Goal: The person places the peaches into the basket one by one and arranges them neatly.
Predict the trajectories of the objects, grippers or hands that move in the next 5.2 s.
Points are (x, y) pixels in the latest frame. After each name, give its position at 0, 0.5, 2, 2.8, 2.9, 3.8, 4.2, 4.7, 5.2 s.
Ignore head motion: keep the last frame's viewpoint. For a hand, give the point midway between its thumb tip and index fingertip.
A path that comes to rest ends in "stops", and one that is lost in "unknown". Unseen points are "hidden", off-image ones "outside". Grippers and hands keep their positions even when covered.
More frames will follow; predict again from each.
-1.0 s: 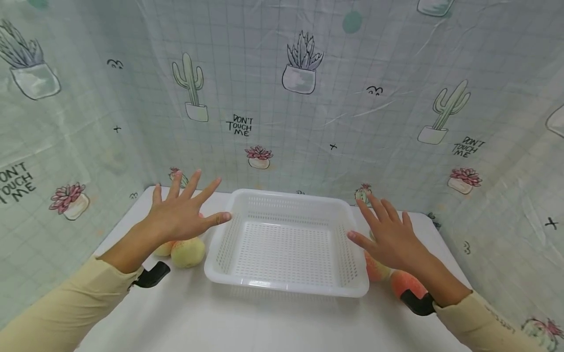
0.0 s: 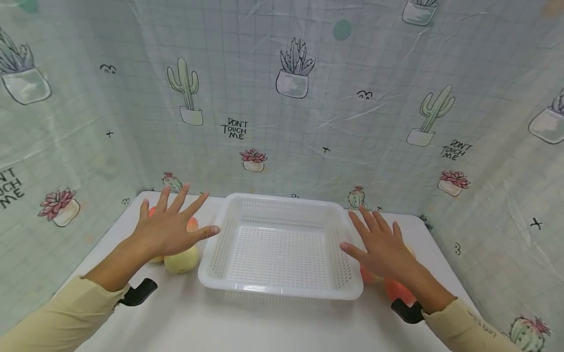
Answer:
red-speckled yellow peach: (157, 258) (157, 258) (157, 258) (157, 258) (157, 258) (157, 258) (157, 258) (157, 258) (149, 243)
left hand: (210, 211) (210, 216) (208, 226) (198, 230) (194, 231) (164, 229) (150, 230) (147, 234) (154, 239)

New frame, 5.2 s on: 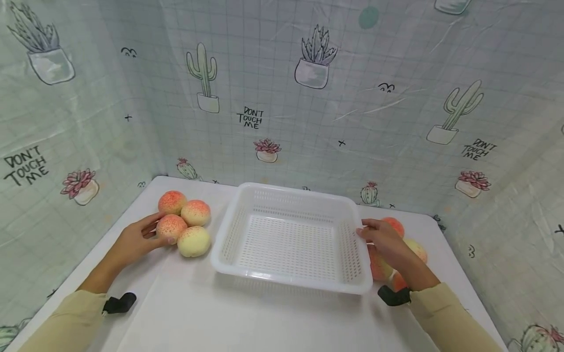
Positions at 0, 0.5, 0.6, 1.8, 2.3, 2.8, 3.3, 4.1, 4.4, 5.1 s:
red-speckled yellow peach: (171, 229) (170, 230) (170, 230) (165, 231) (159, 228) (159, 224) (165, 220) (180, 214) (188, 210) (205, 202)
left hand: (167, 226) (166, 228) (166, 228) (161, 228) (156, 226) (155, 222) (159, 219) (176, 212) (183, 208) (201, 200)

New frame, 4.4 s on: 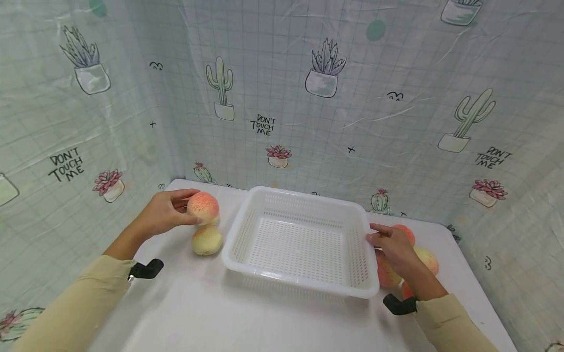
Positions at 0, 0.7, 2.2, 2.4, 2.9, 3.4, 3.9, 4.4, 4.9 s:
red-speckled yellow peach: (203, 208) (219, 201) (242, 197) (244, 197) (248, 195) (253, 194) (260, 194) (266, 195) (269, 197)
left hand: (198, 207) (215, 200) (239, 197) (241, 196) (246, 193) (252, 193) (258, 192) (264, 193) (269, 196)

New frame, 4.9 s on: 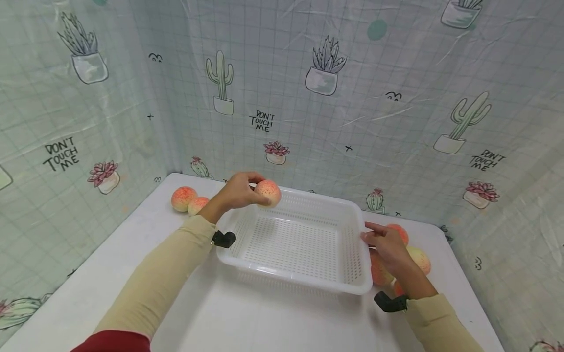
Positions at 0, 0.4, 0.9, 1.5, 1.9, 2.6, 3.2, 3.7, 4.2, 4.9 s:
red-speckled yellow peach: (267, 194) (269, 195) (270, 198) (270, 202) (270, 205) (270, 208) (269, 209) stops
left hand: (267, 192) (269, 193) (269, 197) (270, 201) (271, 205) (269, 207) (268, 210) stops

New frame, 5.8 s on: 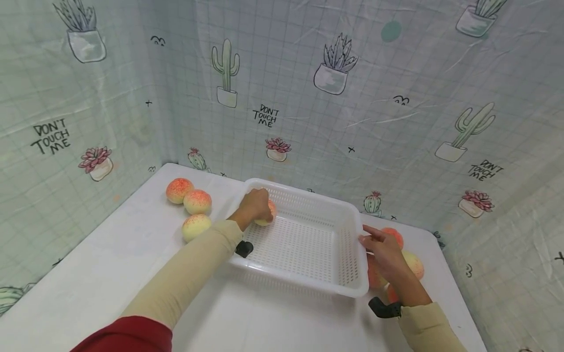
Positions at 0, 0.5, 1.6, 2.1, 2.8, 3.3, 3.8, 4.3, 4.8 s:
left hand: (265, 212) (267, 212) (241, 197) (202, 210) (196, 224) (202, 226) (201, 229) (200, 228) (200, 221)

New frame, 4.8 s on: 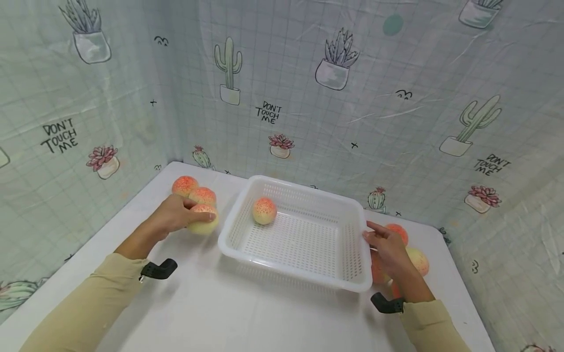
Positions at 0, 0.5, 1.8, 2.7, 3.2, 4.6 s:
pale yellow peach with red blush: (203, 219) (204, 211) (236, 196) (262, 193) (272, 193) (291, 195)
left hand: (202, 218) (207, 205) (239, 192) (265, 190) (275, 188) (293, 192)

